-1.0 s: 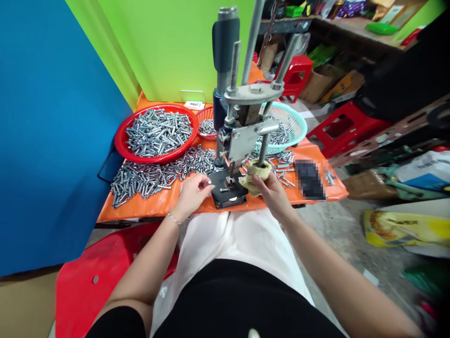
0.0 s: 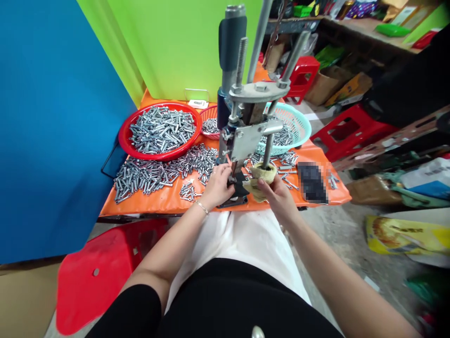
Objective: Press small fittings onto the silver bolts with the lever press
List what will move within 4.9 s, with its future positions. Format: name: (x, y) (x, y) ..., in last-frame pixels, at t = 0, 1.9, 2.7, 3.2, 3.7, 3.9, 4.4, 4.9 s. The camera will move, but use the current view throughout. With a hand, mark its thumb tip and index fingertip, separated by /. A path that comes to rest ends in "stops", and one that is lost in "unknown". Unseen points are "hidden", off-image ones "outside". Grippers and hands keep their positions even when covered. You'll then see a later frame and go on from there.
press lever with yellow cloth-wrapped handle: (263, 175) hidden hidden (284, 181) (279, 185) (308, 190) (272, 184) (267, 179)
silver bolt: (231, 177) (234, 175) (233, 176) (230, 180) (233, 179) (232, 181) (187, 178) hidden
left hand: (232, 184)/(237, 172) (234, 174)/(237, 173) (233, 178)/(237, 176) (227, 187)/(230, 175) (235, 179)/(234, 182) (233, 181)/(234, 185) (185, 176)/(186, 180) (189, 184)/(189, 185)

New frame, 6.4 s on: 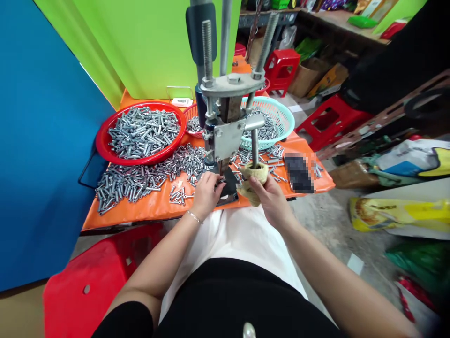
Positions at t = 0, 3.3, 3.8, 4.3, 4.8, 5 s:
press lever with yellow cloth-wrapped handle: (254, 176) (252, 173) (279, 187) (268, 183) (261, 181) (260, 179)
silver bolt: (220, 180) (219, 180) (221, 180) (174, 183) hidden hidden
left hand: (221, 182)/(222, 181) (219, 186)/(221, 172) (224, 179)/(223, 183) (173, 180)/(176, 182) (176, 189)/(179, 189) (186, 178)/(187, 179)
right hand: (250, 176)/(247, 172) (242, 180)/(252, 170) (296, 187)/(279, 166) (279, 181)/(261, 174) (265, 181)/(253, 174) (261, 180)/(251, 175)

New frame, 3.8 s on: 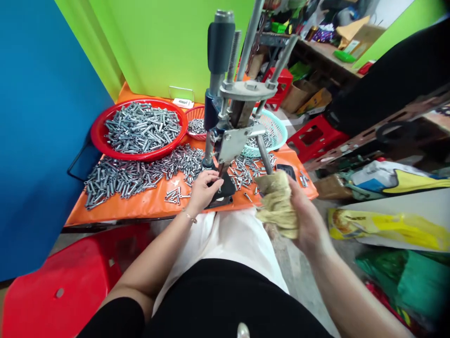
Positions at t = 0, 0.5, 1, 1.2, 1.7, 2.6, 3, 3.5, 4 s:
press lever with yellow cloth-wrapped handle: (275, 191) (264, 186) (258, 184) (256, 183) (254, 182) stops
silver bolt: (219, 181) (173, 181) hidden hidden hidden hidden hidden hidden hidden
silver bolt: hidden hidden hidden hidden hidden (198, 181) (215, 188) (218, 191) (217, 182)
left hand: (222, 181)/(221, 184) (172, 178)/(174, 179) (172, 187)/(174, 188) (183, 178)/(183, 178) (184, 168)/(189, 162) (198, 178)/(197, 180) (212, 189)/(216, 186) (218, 190)/(217, 192) (220, 183)/(220, 182)
right hand: (291, 191)/(275, 172) (275, 185)/(257, 178) (261, 184)/(249, 178) (258, 183)/(248, 179) (254, 182)/(246, 179) stops

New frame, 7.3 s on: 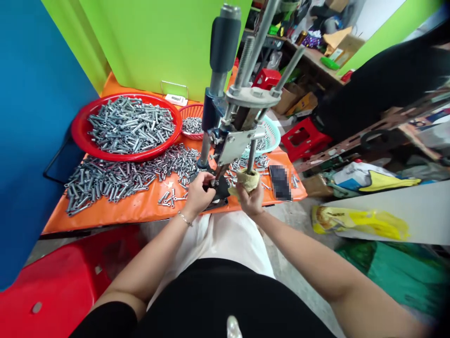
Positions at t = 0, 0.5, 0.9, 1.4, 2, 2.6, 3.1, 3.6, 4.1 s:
press lever with yellow cloth-wrapped handle: hidden (273, 194) (259, 189) stops
silver bolt: (211, 183) (216, 184) (178, 189) hidden hidden hidden hidden hidden hidden
silver bolt: hidden hidden hidden hidden hidden (182, 178) (212, 184) (216, 182) (215, 182)
left hand: (211, 188)/(213, 177) (217, 183)/(215, 188) (179, 187)/(179, 188) (168, 179)/(171, 179) (175, 172)/(180, 171) (181, 182)/(184, 181) (212, 187)/(216, 186) (214, 185)/(220, 184) (208, 189)/(217, 180)

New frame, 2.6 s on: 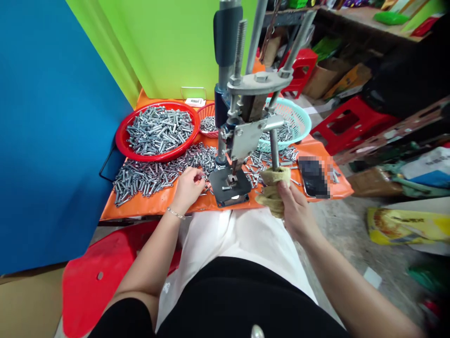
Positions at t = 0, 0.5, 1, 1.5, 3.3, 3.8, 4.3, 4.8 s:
press lever with yellow cloth-wrapped handle: (275, 180) (276, 182) (276, 181) (277, 182) hidden (357, 177) (317, 183) (294, 187)
silver bolt: (201, 176) (231, 180) (234, 178) (234, 178) (235, 173) (234, 175) (231, 179) (235, 180)
left hand: (201, 179)/(203, 178) (231, 183)/(235, 183) (232, 181)/(239, 180) (227, 186)/(235, 176) (237, 175)/(240, 176) (236, 177)/(237, 177) (231, 186)/(232, 175) (237, 179)/(235, 183)

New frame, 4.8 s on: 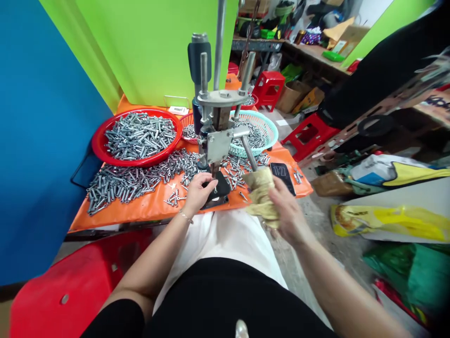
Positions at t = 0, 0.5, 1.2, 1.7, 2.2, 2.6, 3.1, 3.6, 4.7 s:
press lever with yellow cloth-wrapped handle: (260, 185) (262, 187) (253, 184) (252, 184) (251, 183) (252, 182) (251, 182) (252, 184) (262, 184)
silver bolt: (214, 182) (187, 188) hidden hidden hidden hidden hidden hidden hidden
silver bolt: hidden hidden hidden (185, 177) (207, 185) (213, 184) (212, 185) (211, 179) (207, 178)
left hand: (215, 181)/(214, 185) (189, 185)/(188, 189) (181, 178)/(183, 180) (183, 179)/(186, 177) (208, 186)/(206, 186) (214, 184)/(214, 183) (213, 185)/(214, 186) (212, 184)/(214, 178) (205, 178)/(203, 176)
right hand: (264, 186)/(256, 176) (272, 181)/(257, 177) (251, 184)/(246, 183) (250, 184)/(246, 183) (249, 183)/(243, 182) (249, 183)/(244, 182) (249, 184)/(244, 183) (249, 184)/(244, 181) (259, 185)/(253, 185)

